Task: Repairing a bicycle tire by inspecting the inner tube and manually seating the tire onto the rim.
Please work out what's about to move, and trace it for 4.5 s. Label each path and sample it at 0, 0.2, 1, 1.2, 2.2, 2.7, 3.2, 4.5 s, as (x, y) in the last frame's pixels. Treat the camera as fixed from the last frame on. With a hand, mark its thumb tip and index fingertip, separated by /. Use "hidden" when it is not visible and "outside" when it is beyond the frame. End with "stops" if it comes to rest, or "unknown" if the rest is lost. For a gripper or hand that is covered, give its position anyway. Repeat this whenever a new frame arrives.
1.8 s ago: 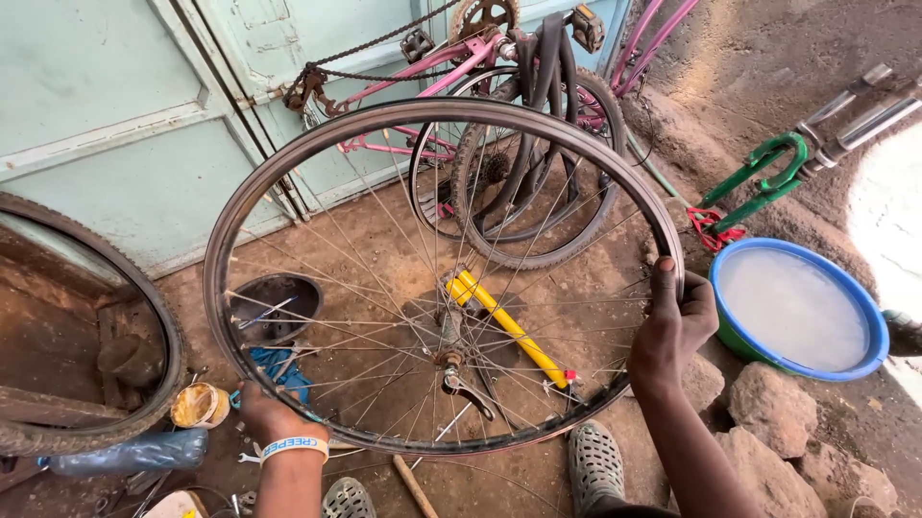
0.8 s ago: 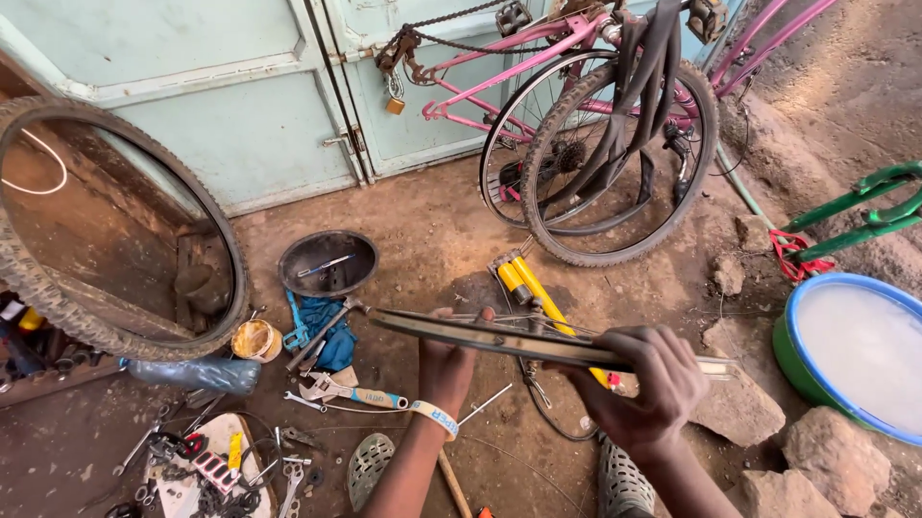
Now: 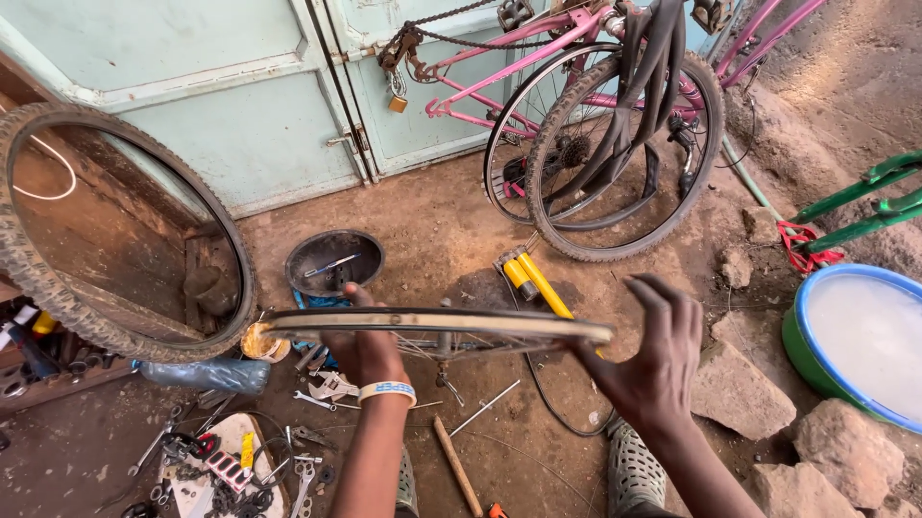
bare spoked bicycle wheel: (435, 329) (426, 313) (495, 318) (497, 320) (473, 344) (418, 339) (515, 337) (488, 208)
left hand: (349, 286)/(352, 311) (312, 294)/(319, 328) (347, 304)/(370, 317) (361, 306)/(386, 319) (390, 318)/(376, 334) (379, 311)/(363, 326) (481, 306)/(443, 293) (479, 328)/(473, 325)
right hand: (564, 336)/(630, 279) (603, 301)/(628, 318) (589, 329)/(608, 282) (594, 316)/(619, 296) (615, 340)/(605, 334) (512, 364)/(529, 327) (579, 293)/(608, 290) (506, 136)/(514, 133)

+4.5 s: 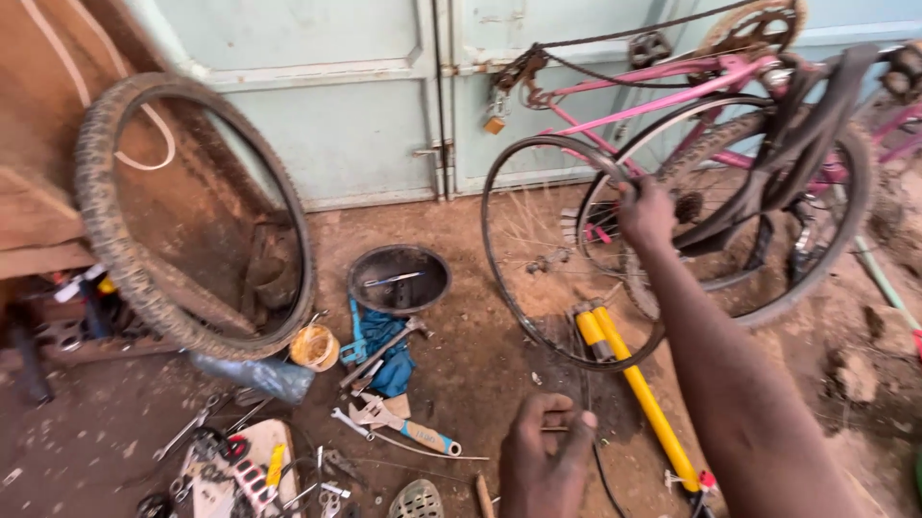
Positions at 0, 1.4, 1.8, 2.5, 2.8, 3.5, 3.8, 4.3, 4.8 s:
bare spoked bicycle wheel: (573, 253) (598, 257) stops
knobby bicycle tire: (197, 216) (197, 216) (197, 216) (216, 232) (269, 220) (571, 437) outside (640, 514) (626, 504)
left hand: (586, 417)/(573, 408) (619, 419)/(600, 414) (428, 365)/(419, 357) (161, 421)/(121, 415) (190, 415)/(148, 405) (486, 391)/(551, 386) (629, 481)/(638, 480) (670, 490)/(676, 499) (669, 496)/(659, 484)
right hand: (625, 183)/(632, 181) (644, 229)/(682, 207) (395, 266)/(395, 247) (122, 292)/(160, 262) (218, 185)/(241, 180) (653, 388)/(596, 423) outside (705, 513)/(649, 486) outside

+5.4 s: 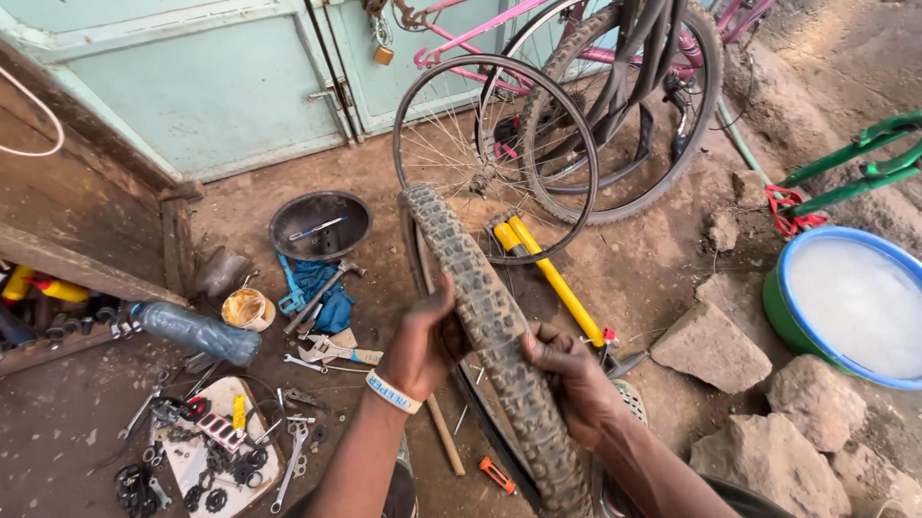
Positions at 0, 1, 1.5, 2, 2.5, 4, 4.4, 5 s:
knobby bicycle tire: (496, 350) (508, 357) (474, 356) (514, 363) (512, 348) (506, 360) (564, 351) (515, 339)
left hand: (451, 280)/(474, 287) (486, 305)/(498, 304) (435, 268)/(453, 266) (478, 301)/(508, 306) (490, 297)/(497, 284) (465, 265)/(496, 269) (552, 345)/(565, 329) (489, 271)/(515, 283)
right hand: (522, 352)/(514, 336) (514, 344)/(504, 326) (490, 374)/(494, 380) (530, 327)/(524, 322) (529, 337)/(525, 312) (521, 379)/(510, 347) (572, 315)/(569, 297) (527, 357)/(514, 343)

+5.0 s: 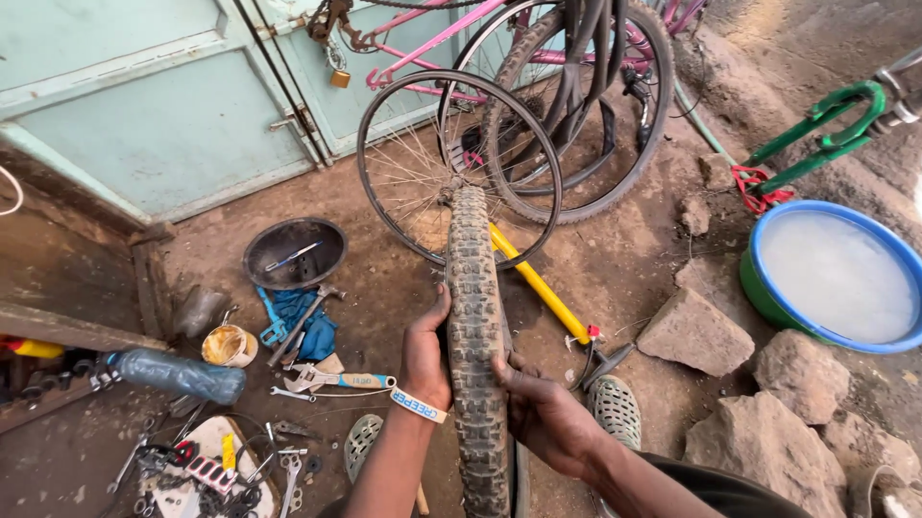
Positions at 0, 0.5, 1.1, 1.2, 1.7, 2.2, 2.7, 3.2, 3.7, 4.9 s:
knobby bicycle tire: (478, 350) (532, 340) (489, 340) (486, 340) (498, 343) (534, 335) (501, 333) (496, 333) (522, 322) (506, 302)
left hand: (447, 284)/(476, 292) (509, 325)/(538, 329) (477, 299)/(485, 307) (475, 299)/(479, 309) (460, 278)/(501, 284) (524, 339)/(538, 339) (481, 304)/(497, 305) (476, 293)/(503, 301) (501, 317)/(523, 322) (480, 313)/(504, 323)
right hand: (491, 367)/(480, 354) (544, 278)/(550, 282) (524, 324)/(519, 323) (512, 346)/(509, 337) (513, 314)/(517, 320) (558, 264)/(557, 274) (537, 290)/(512, 297) (520, 336)/(510, 334) (538, 291)/(536, 298) (540, 329)/(514, 338)

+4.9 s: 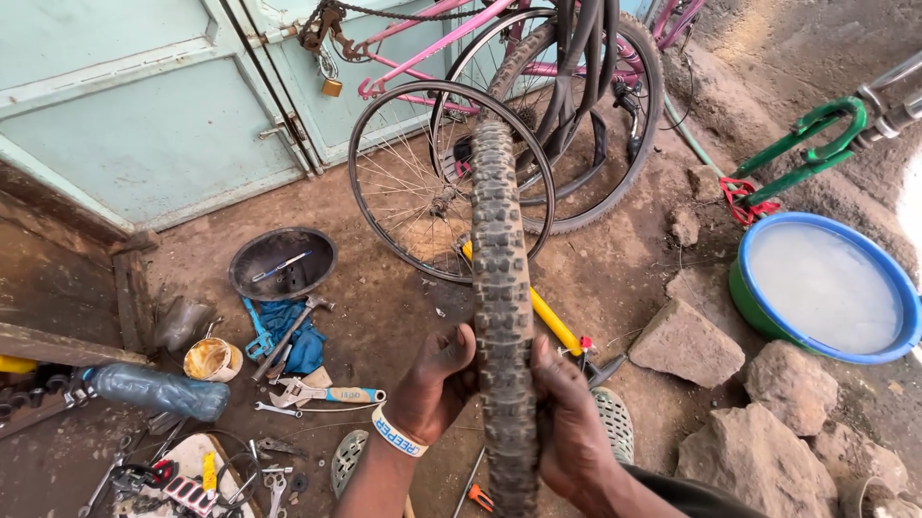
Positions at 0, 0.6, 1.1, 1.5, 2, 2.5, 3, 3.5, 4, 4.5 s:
knobby bicycle tire: (503, 319) (495, 364) (481, 361) (539, 354) (495, 349) (488, 350) (517, 346) (500, 339) (487, 338) (520, 350)
left hand: (476, 331)/(500, 341) (482, 319)/(492, 310) (451, 304)/(467, 297) (546, 369)/(550, 363) (487, 319)/(495, 320) (469, 302)/(493, 317) (527, 351)/(538, 337) (509, 338)/(504, 319) (487, 319)/(499, 316) (517, 345)/(530, 332)
right hand: (537, 347)/(511, 356) (520, 333)/(509, 344) (510, 365)/(478, 383) (551, 290)/(538, 302) (528, 324)/(509, 333) (514, 346)/(501, 357) (542, 277)/(533, 289) (548, 299)/(500, 309) (516, 353)/(483, 360) (540, 286)/(517, 310)

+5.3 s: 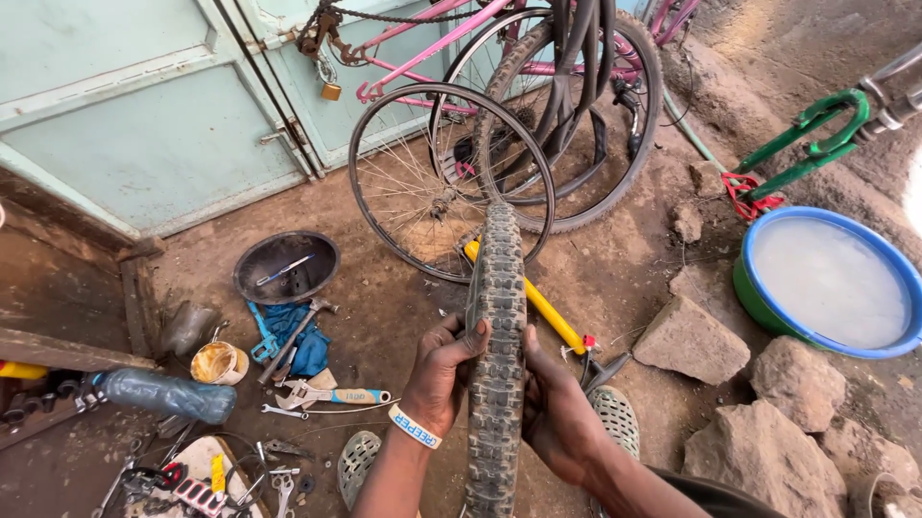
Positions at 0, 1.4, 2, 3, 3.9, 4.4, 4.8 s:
knobby bicycle tire: (496, 357) (506, 353) (481, 347) (492, 343) (517, 350) (480, 363) (463, 368)
left hand: (490, 325)/(491, 324) (491, 317)/(504, 307) (434, 286)/(468, 275) (487, 321)/(483, 309) (535, 342)/(531, 306) (473, 316)/(473, 298) (459, 326)/(460, 315)
right hand: (527, 331)/(495, 346) (532, 312)/(492, 323) (509, 364)/(501, 404) (526, 337)/(481, 351) (542, 307)/(513, 327) (500, 348)/(468, 348) (480, 392)/(461, 394)

